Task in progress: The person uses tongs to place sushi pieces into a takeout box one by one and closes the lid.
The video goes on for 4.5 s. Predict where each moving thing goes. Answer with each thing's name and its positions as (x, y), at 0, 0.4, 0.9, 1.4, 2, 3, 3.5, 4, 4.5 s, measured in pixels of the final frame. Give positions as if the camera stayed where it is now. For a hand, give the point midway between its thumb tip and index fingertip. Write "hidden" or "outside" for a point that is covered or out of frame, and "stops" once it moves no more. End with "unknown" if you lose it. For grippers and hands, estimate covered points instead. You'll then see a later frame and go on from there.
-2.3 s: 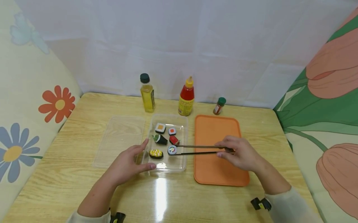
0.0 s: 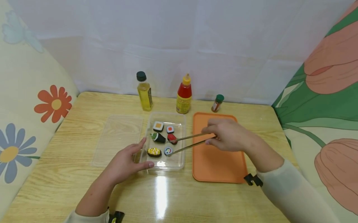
metal tongs: (197, 139) (200, 140) (204, 142) (210, 143) (219, 143) (236, 147) (245, 151) (256, 151) (264, 153)
right hand: (191, 139) (195, 141) (201, 143) (209, 146) (220, 149) (237, 156) (244, 158) (254, 159) (261, 161)

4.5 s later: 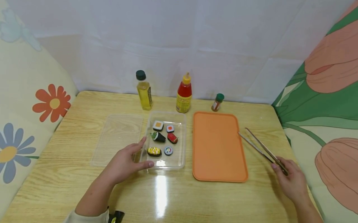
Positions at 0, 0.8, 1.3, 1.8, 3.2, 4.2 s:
left hand: (139, 148) (139, 148) (139, 148) (139, 148) (138, 148) (129, 148)
right hand: (262, 160) (264, 163) (262, 164) (262, 160) (202, 147) (160, 150)

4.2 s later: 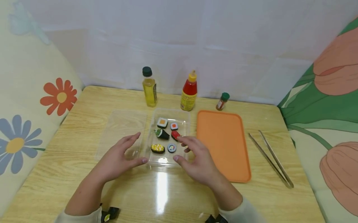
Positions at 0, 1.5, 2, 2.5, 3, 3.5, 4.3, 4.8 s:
clear plastic lid: (122, 136) (122, 136) (122, 136) (122, 136) (118, 137) (114, 136) (107, 139) (98, 145)
left hand: (133, 144) (95, 148) (93, 150) (90, 151) (81, 146) (78, 144) (63, 137) (50, 130)
right hand: (164, 147) (115, 165) (117, 159) (117, 160) (115, 159) (123, 149) (128, 144) (122, 155)

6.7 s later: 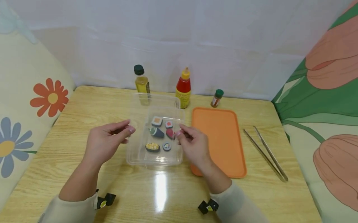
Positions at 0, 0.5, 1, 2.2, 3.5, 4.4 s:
clear plastic lid: (155, 129) (160, 131) (161, 134) stops
left hand: (122, 124) (132, 123) (135, 124) (134, 133) (136, 121) (142, 108)
right hand: (166, 129) (171, 127) (172, 128) (170, 135) (173, 121) (169, 110)

